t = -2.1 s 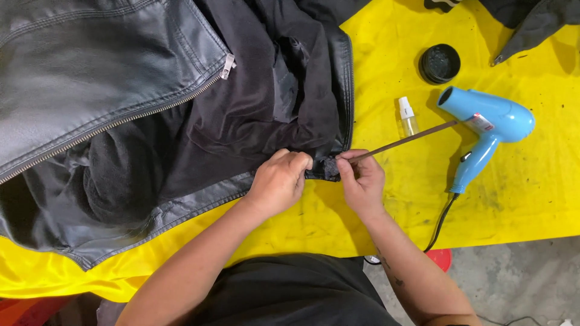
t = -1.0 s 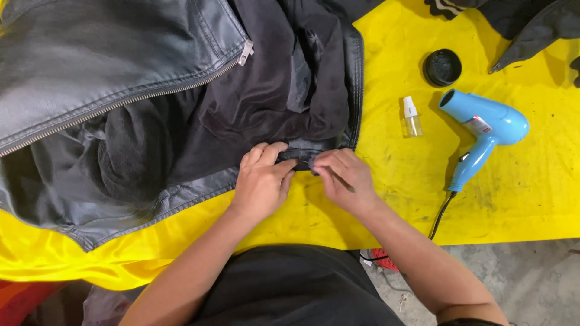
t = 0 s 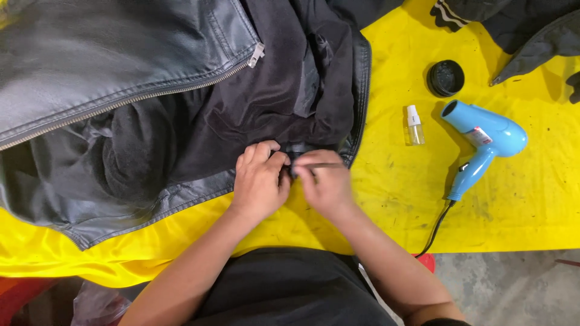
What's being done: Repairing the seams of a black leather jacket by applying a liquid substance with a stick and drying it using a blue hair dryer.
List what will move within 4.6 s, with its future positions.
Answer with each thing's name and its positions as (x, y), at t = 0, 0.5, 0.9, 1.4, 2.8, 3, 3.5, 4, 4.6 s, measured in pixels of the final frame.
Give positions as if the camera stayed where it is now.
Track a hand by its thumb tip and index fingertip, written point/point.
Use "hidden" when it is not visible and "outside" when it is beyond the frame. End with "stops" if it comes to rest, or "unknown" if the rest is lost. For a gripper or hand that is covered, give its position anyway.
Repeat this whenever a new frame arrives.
wooden stick with cloth swab tip: (318, 166) (357, 162) (355, 168) (313, 168) (346, 158) (329, 162) (320, 165) (293, 171) (298, 168)
left hand: (283, 174)/(284, 168) (275, 172)/(283, 169) (268, 176)/(278, 170) (268, 179)/(275, 178) (253, 180)/(260, 166) (222, 183)/(215, 159) (215, 189)/(213, 163) (205, 191)/(212, 162) (201, 193)/(214, 163)
right hand: (299, 166)/(300, 166) (316, 166)/(317, 164) (328, 166)/(329, 165) (292, 167)/(292, 166) (327, 165)/(325, 160) (307, 167)/(302, 163) (291, 174)/(289, 167) (268, 177)/(266, 174) (267, 177)/(266, 175)

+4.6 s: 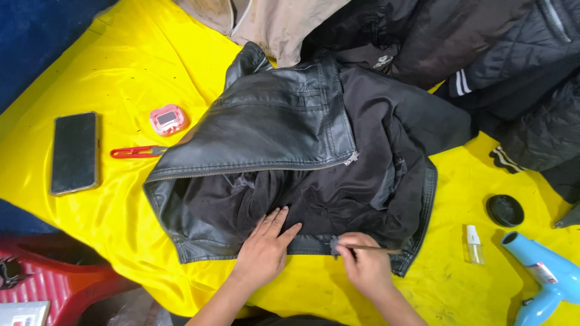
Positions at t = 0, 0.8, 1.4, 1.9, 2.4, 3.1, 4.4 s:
wooden stick with cloth swab tip: (365, 247) (355, 241) (354, 246) (364, 248) (340, 244) (366, 245) (348, 235)
right hand: (338, 246)/(336, 245) (332, 244)/(330, 242) (336, 244)/(333, 243) (337, 243)/(335, 242) (320, 243)/(317, 243) (336, 245)/(335, 242) (325, 238)/(324, 234)

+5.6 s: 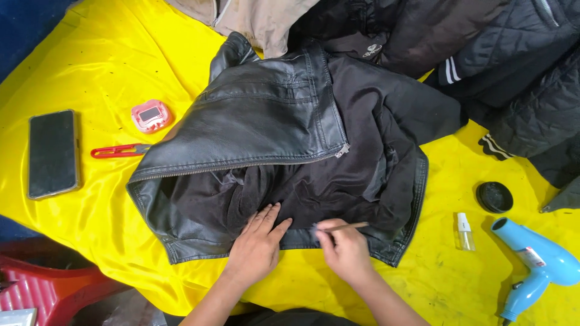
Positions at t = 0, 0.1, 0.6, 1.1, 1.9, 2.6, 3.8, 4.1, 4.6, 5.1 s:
wooden stick with cloth swab tip: (341, 227) (321, 232) (340, 220) (379, 234) (468, 232) (438, 225) (429, 224) stops
blue hair dryer: (538, 259) (538, 259) (538, 259) (538, 259) (538, 259) (538, 259) (492, 256) (455, 264) (366, 252) (327, 249)
left hand: (275, 241)/(289, 220) (274, 242)/(288, 220) (274, 241)/(288, 220) (275, 240)/(288, 219) (287, 240)/(292, 220) (321, 265)/(325, 255) (321, 262)/(324, 246) (357, 280)/(358, 243) (302, 281)/(294, 240) (277, 270)/(271, 249)
right hand: (319, 233)/(318, 230) (302, 236)/(300, 236) (320, 224)/(318, 223) (350, 239)/(349, 236) (428, 243)/(435, 237) (415, 246)/(421, 241) (484, 310)/(485, 295) (454, 314)/(462, 294) (380, 294)/(386, 264) (346, 287)/(356, 265)

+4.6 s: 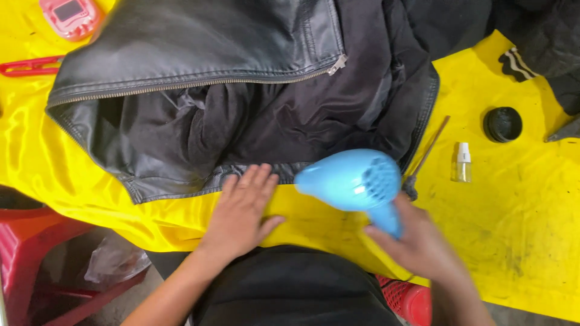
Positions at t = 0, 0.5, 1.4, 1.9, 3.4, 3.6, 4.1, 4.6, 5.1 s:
blue hair dryer: (358, 187) (314, 186) (363, 176) (369, 189) (350, 177) (358, 178) (357, 177) (287, 191) (254, 192)
left hand: (286, 219)/(277, 176) (258, 209)/(251, 187) (258, 207)/(249, 182) (307, 193)/(310, 171) (7, 122)/outside (5, 113)/outside outside (201, 189)/(194, 168) (172, 182)/(181, 163)
right hand: (369, 230)/(378, 199) (333, 224)/(345, 201) (372, 222)/(386, 195) (377, 232)/(393, 208) (357, 220)/(372, 195) (360, 222)/(376, 188) (360, 216)/(377, 187) (309, 224)/(318, 200) (284, 226)/(296, 203)

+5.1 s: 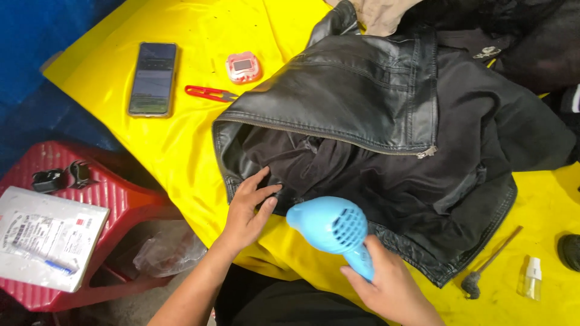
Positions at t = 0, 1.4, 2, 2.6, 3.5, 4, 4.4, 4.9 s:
blue hair dryer: (333, 230) (379, 234) (388, 236) (388, 237) (470, 260) (394, 234) (336, 227) (382, 232)
left hand: (275, 199)/(282, 187) (321, 222)/(328, 211) (316, 217)/(323, 198) (314, 222)/(322, 203) (322, 219)/(327, 204) (282, 204)/(276, 180) (259, 204)/(257, 179) (255, 197)/(257, 182)
right hand: (347, 271)/(361, 255) (388, 272)/(409, 238) (405, 286)/(424, 258) (387, 277)/(409, 247) (442, 300)/(469, 277) (374, 276)/(388, 253) (354, 273)/(368, 232) (389, 278)/(406, 250)

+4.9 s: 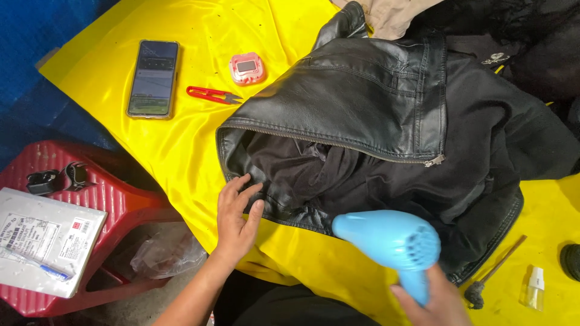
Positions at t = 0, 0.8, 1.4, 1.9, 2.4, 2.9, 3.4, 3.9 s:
wooden stick with cloth swab tip: (496, 268) (496, 268) (496, 268) (496, 268) (496, 268) outside outside outside
blue hair dryer: (395, 245) (457, 252) (523, 290) (564, 312) outside outside stops
left hand: (260, 202)/(262, 187) (356, 265)/(362, 245) (379, 295)/(396, 247) (368, 291)/(380, 240) (375, 294)/(387, 248) (379, 300)/(396, 257) (377, 296)/(390, 256) (377, 295)/(390, 256)
right hand: (394, 286)/(411, 258) (436, 293)/(450, 284) unknown

